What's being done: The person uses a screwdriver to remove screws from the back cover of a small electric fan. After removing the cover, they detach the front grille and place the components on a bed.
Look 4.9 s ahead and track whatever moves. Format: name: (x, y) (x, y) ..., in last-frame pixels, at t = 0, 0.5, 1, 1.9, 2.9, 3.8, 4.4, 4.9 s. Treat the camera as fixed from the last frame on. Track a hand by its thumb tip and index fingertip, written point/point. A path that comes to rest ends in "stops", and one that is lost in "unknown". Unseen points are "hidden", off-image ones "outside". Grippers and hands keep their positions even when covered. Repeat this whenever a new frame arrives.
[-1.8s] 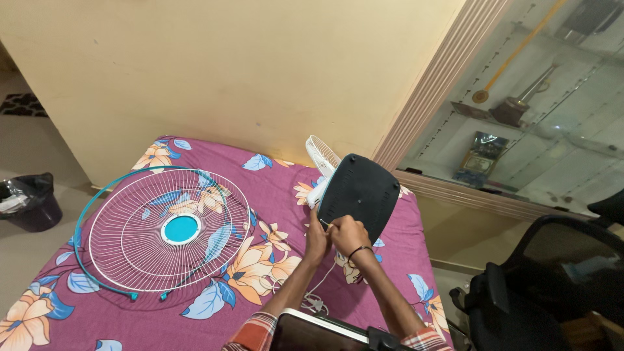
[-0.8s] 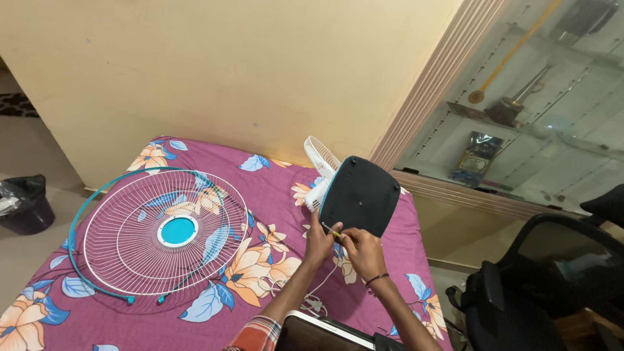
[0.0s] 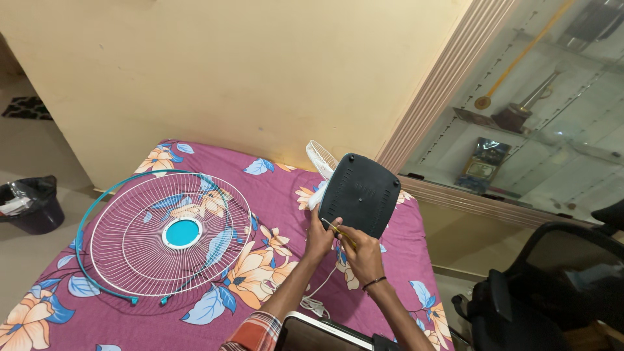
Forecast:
yellow-handled screwdriver: (342, 235) (343, 234) (340, 233) (332, 227) (339, 231) (326, 232) (332, 228) (335, 230)
left hand: (340, 220)/(320, 201) (341, 220)/(322, 201) (341, 218)/(322, 199) (339, 227)/(319, 204) (342, 225)/(324, 210) (323, 221)/(323, 214) (335, 220)/(320, 205) (340, 217)/(322, 203)
right hand: (341, 236)/(339, 226) (342, 235)/(340, 226) (340, 234)/(338, 225) (338, 230)/(337, 226) (351, 242)/(345, 232) (331, 235)/(331, 235) (333, 225)/(330, 224) (335, 230)/(337, 225)

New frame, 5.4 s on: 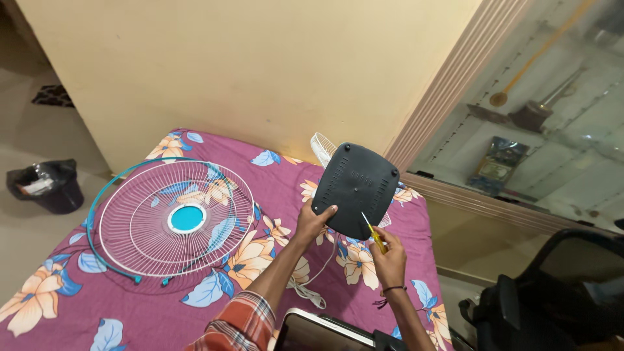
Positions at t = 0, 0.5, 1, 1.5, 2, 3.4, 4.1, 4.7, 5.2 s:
small white table fan with black base: (352, 186) (353, 194) (339, 188) (348, 191) (351, 193) (350, 194) (351, 198) (338, 184) (349, 195)
yellow-handled screwdriver: (374, 234) (367, 239) (349, 238) (344, 236) (335, 227) (319, 227) (322, 233) (363, 226) (382, 247)
left hand: (335, 207)/(329, 202) (337, 214)/(314, 196) (323, 203)/(308, 189) (332, 212)/(314, 191) (336, 215)/(316, 192) (329, 221)/(317, 206) (335, 220)/(320, 206) (319, 207)/(306, 190) (308, 197)/(317, 199)
right hand: (372, 242)/(375, 227) (370, 244)/(370, 234) (353, 247)/(353, 233) (345, 239)/(344, 229) (346, 236)/(340, 226) (334, 238)/(329, 229) (327, 235)/(329, 239) (365, 235)/(365, 229) (372, 239)/(362, 234)

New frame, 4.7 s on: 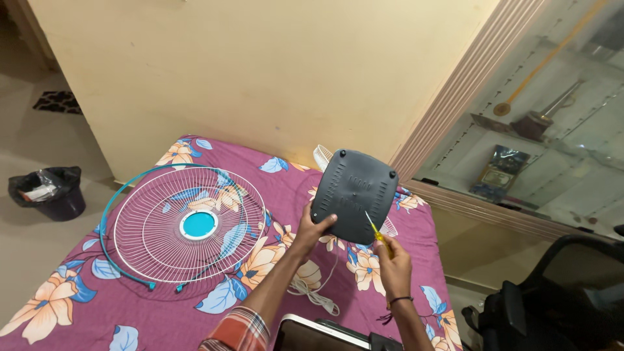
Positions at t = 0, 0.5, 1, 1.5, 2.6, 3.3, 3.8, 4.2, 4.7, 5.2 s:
small white table fan with black base: (352, 193) (362, 204) (357, 216) (360, 231) (351, 242) (355, 244) (347, 225) (350, 218) (363, 216) (359, 213)
yellow-handled screwdriver: (377, 235) (395, 256) (400, 266) (398, 285) (418, 283) (420, 273) (418, 256) (419, 249) (432, 255) (428, 267)
left hand: (334, 215)/(320, 198) (323, 205)/(331, 208) (343, 199)/(328, 193) (351, 229)/(348, 230) (343, 262)/(338, 250) (337, 258)/(289, 234) (356, 263)/(307, 260) (364, 255)/(367, 250) (379, 243)/(374, 236) (378, 249)/(370, 238)
right hand: (379, 244)/(379, 238) (385, 248)/(375, 243) (377, 259)/(379, 260) (377, 280)/(382, 277) (395, 280)/(398, 279) (397, 271)/(406, 273) (395, 250)/(405, 257) (397, 247)/(406, 250) (431, 260)/(418, 255) (430, 271)/(430, 269)

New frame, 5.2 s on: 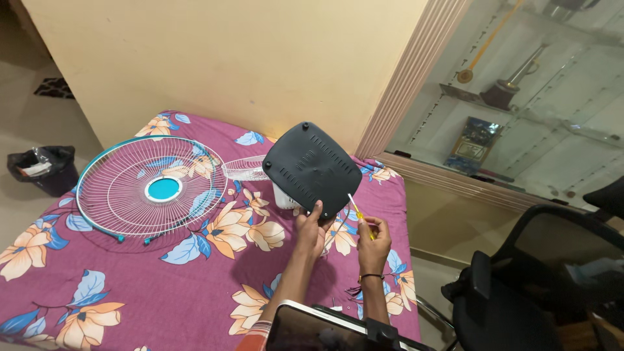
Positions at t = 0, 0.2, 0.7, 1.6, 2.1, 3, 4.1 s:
yellow-handled screwdriver: (361, 216) (351, 214) (349, 224) (344, 222) stops
left hand: (319, 203)/(315, 196) (318, 203)/(315, 196) (310, 200)/(315, 196) (312, 198)/(317, 194) (315, 197)/(324, 198) (324, 197)/(325, 197) (325, 188)/(329, 191)
right hand: (362, 219)/(363, 219) (355, 221)/(357, 214) (354, 230)/(356, 222) (348, 228)/(349, 220) (350, 229)/(346, 222) (347, 225)/(352, 227) (348, 225)/(340, 219)

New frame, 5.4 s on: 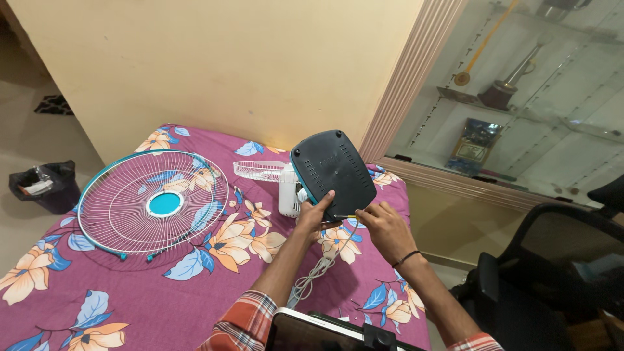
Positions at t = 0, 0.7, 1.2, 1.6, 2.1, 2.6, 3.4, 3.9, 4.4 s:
small white table fan with black base: (321, 178) (322, 179) (322, 178) (321, 178) (327, 181) (325, 183) (329, 192) (321, 182) (323, 183)
yellow-handled screwdriver: (356, 216) (355, 217) (352, 216) (351, 216) (352, 221) (352, 229) (356, 248) (351, 234) (346, 226)
left hand: (333, 193)/(334, 197) (334, 194)/(333, 196) (335, 194)/(331, 194) (335, 194)/(333, 194) (341, 201)/(334, 201) (339, 208)/(334, 207) (341, 219)/(337, 216) (332, 200)/(328, 202) (335, 202)/(332, 203)
right hand: (365, 222)/(358, 212) (364, 222)/(356, 213) (363, 220)/(354, 213) (364, 221)/(355, 213) (364, 222)/(360, 220) (361, 228)/(357, 229) (358, 240)/(358, 253) (345, 237)/(346, 227) (355, 233)/(347, 226)

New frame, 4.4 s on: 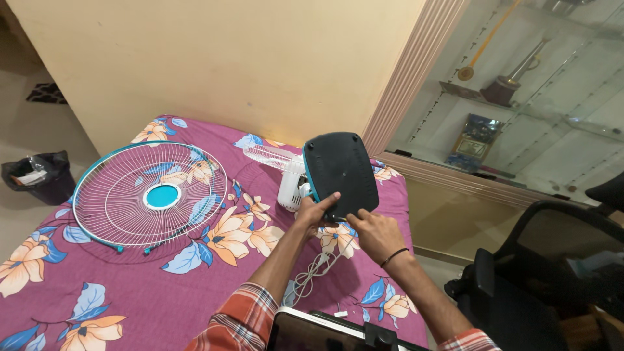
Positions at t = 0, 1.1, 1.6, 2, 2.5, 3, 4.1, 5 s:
small white table fan with black base: (326, 176) (337, 189) (336, 192) (335, 193) (336, 188) (332, 186) (336, 192) (331, 187)
yellow-handled screwdriver: (349, 219) (353, 241) (348, 249) (346, 254) (349, 239) (341, 233) (340, 244) (337, 241)
left hand: (338, 195)/(335, 196) (346, 213)/(335, 211) (344, 217)/(331, 210) (344, 217)/(334, 211) (343, 212)/(336, 209) (335, 209)/(331, 208) (337, 217)/(333, 217) (334, 208)/(329, 209)
right hand: (358, 226)/(350, 219) (358, 239)/(352, 248) (353, 246)/(344, 253) (348, 250)/(334, 251) (349, 238)/(355, 240) (352, 243)/(347, 232) (341, 245)/(343, 243) (342, 243)/(337, 248)

